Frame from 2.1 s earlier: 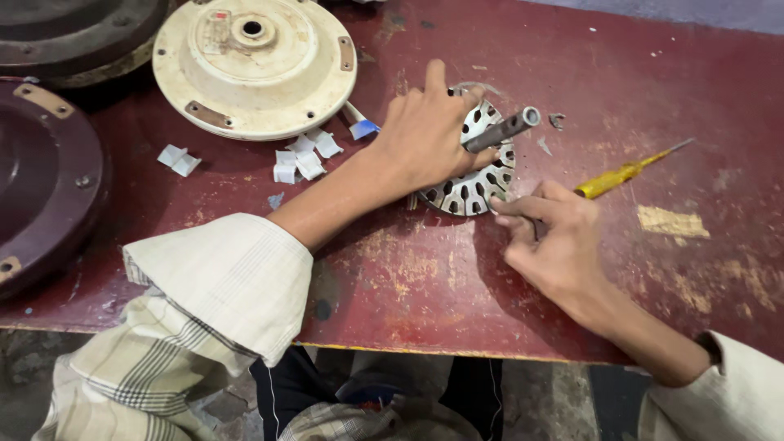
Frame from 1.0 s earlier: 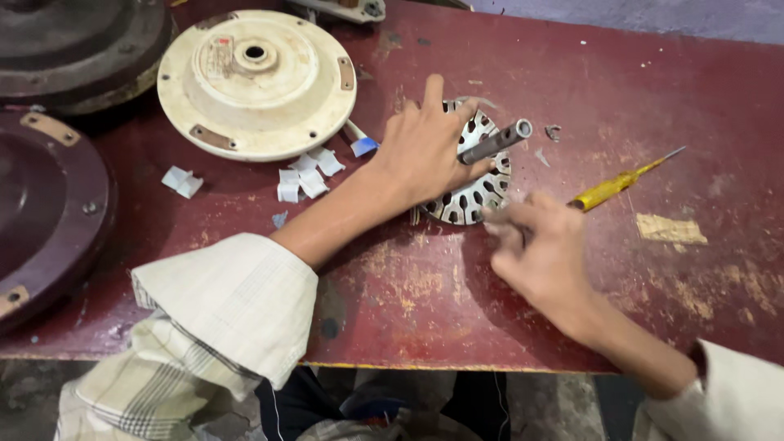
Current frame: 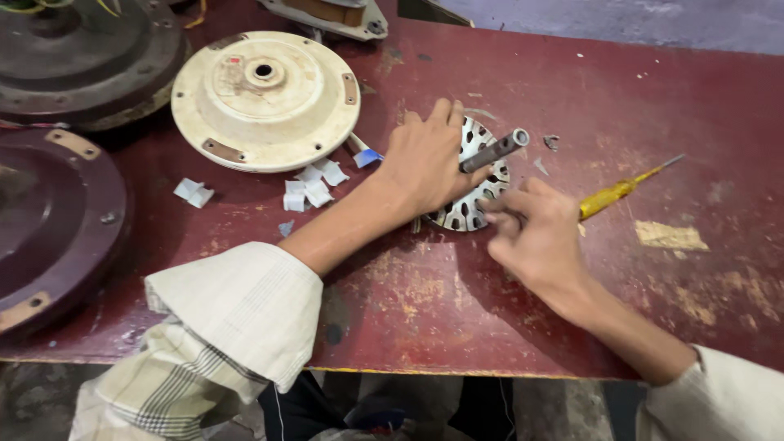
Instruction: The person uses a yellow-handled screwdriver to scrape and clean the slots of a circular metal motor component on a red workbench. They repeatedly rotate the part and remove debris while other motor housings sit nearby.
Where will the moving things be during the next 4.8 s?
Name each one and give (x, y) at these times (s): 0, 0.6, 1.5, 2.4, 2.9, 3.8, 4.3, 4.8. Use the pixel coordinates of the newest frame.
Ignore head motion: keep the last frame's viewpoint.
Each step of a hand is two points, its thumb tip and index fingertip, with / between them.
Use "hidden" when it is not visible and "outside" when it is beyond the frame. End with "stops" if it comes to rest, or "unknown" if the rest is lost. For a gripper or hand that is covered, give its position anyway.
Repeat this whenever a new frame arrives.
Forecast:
folded green-backed sandpaper strip: (499, 209) (508, 221) (511, 224) (509, 220) (565, 207) (491, 219) (499, 222) (505, 243)
left hand: (486, 174)/(449, 102) (488, 174)/(452, 106) (491, 172)/(456, 101) (487, 169)/(453, 103) (490, 178)/(477, 107) (489, 176)/(468, 108) stops
right hand: (513, 230)/(494, 210) (517, 236)/(501, 219) (518, 232)/(498, 215) (517, 225)/(495, 211) (559, 207)/(539, 196) (512, 235)/(492, 226) (515, 238)/(494, 225) (519, 247)/(490, 240)

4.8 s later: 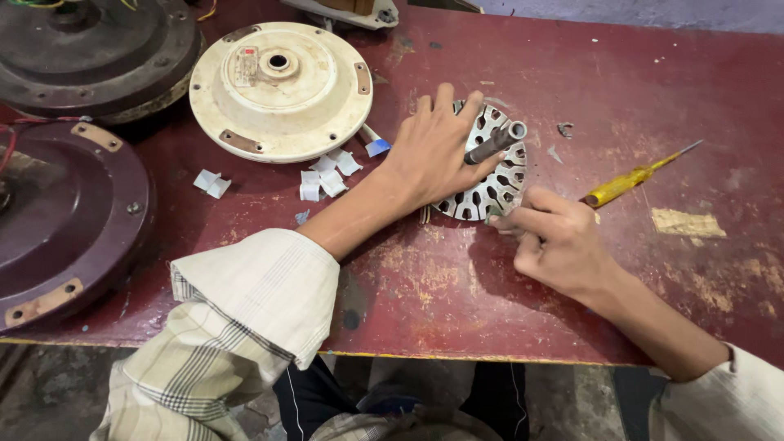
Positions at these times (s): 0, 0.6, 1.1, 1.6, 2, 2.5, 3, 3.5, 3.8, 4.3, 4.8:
folded green-backed sandpaper strip: (508, 225) (627, 163) (673, 162) (560, 201) (511, 216) (508, 217) (485, 200) (496, 201) (507, 207) (507, 213) (566, 177)
right hand: (522, 229)/(494, 222) (620, 149)/(621, 151) (663, 142)/(667, 143) (556, 195)/(539, 187) (515, 219)/(501, 211) (509, 218)/(495, 208) (510, 217)/(485, 214) (523, 213)/(494, 204) (522, 209)/(504, 202) (512, 216)/(498, 205) (561, 185)/(543, 171)

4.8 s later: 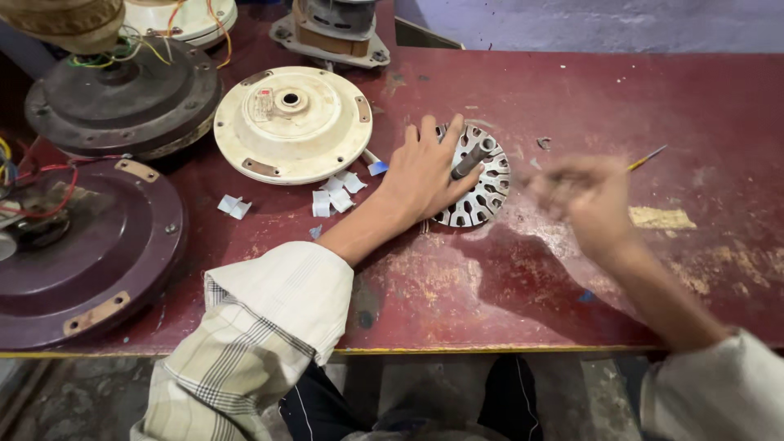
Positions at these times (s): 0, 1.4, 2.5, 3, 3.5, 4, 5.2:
folded green-backed sandpaper strip: (549, 180) (533, 148) (533, 152) (533, 151) (521, 158) (534, 193) (533, 189)
left hand: (480, 171)/(458, 113) (484, 173)/(460, 115) (484, 173)/(459, 115) (483, 174)/(460, 116) (482, 175)/(460, 116) (488, 188)/(462, 117) (500, 173)/(477, 106)
right hand: (545, 187)/(528, 176) (524, 148)/(521, 137) (526, 151)/(519, 138) (520, 151)/(518, 137) (508, 165)/(505, 148) (533, 204)/(525, 181) (521, 190)/(521, 174)

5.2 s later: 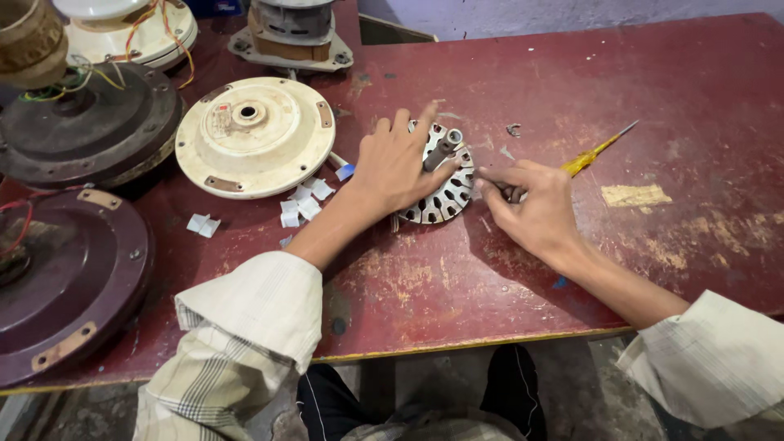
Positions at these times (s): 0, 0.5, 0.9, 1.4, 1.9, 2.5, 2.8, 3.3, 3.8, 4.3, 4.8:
folded green-backed sandpaper strip: (494, 180) (493, 180) (490, 173) (489, 174) (488, 170) (487, 172) (490, 176) (486, 171) (484, 177) (481, 173) (485, 167)
right hand: (482, 182)/(482, 165) (480, 179)/(479, 164) (481, 177)/(478, 161) (480, 176)/(479, 161) (476, 173)/(477, 159) (478, 172)/(478, 157) (479, 172)/(479, 160) (476, 171)/(476, 155) (472, 174)/(473, 161) (469, 175)/(465, 163) (474, 170)/(471, 161)

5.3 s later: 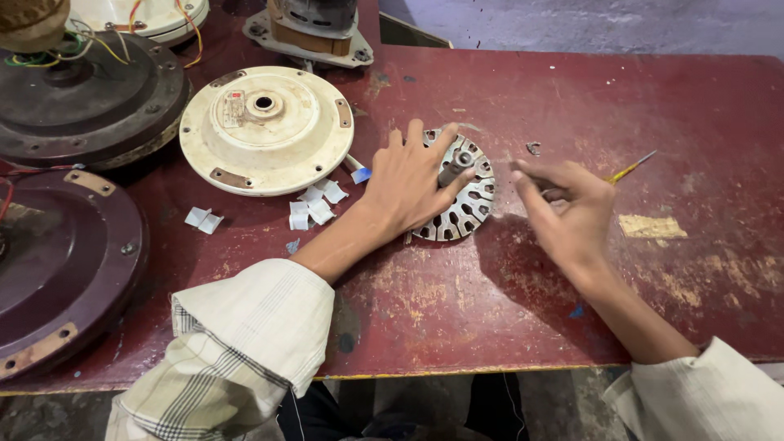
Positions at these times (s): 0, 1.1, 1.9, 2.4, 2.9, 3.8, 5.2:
folded green-backed sandpaper strip: (533, 178) (514, 192) (478, 224) (468, 236) (457, 221) (463, 234) (470, 236)
left hand: (475, 175)/(453, 124) (475, 182)/(436, 116) (466, 178)/(473, 139) stops
right hand: (521, 175)/(521, 165) (504, 196)/(500, 180) (485, 242)/(460, 228) (472, 243)/(445, 230) (479, 246)/(454, 234) (483, 250)/(453, 233) (490, 247)/(445, 234)

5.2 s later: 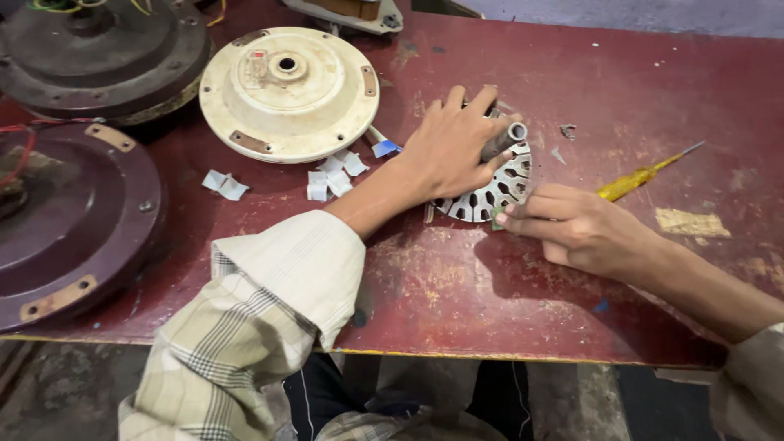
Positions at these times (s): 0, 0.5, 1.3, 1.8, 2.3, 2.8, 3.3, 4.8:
folded green-backed sandpaper strip: (505, 219) (490, 218) (506, 210) (512, 197) (518, 198) (515, 204) (516, 190) (505, 206)
left hand: (504, 158)/(512, 119) (503, 161)/(509, 118) (482, 135)/(469, 126) (483, 147)/(466, 111) (480, 145)/(465, 108) (476, 141)/(467, 99) (480, 143)/(470, 104) (484, 152)/(473, 106)
right hand: (525, 232)/(478, 215) (525, 236)/(494, 219) (513, 204)/(501, 185) (516, 204)/(510, 186) (520, 202)/(509, 181) (517, 188)/(505, 169) (523, 183)/(515, 170) (524, 189)/(512, 189)

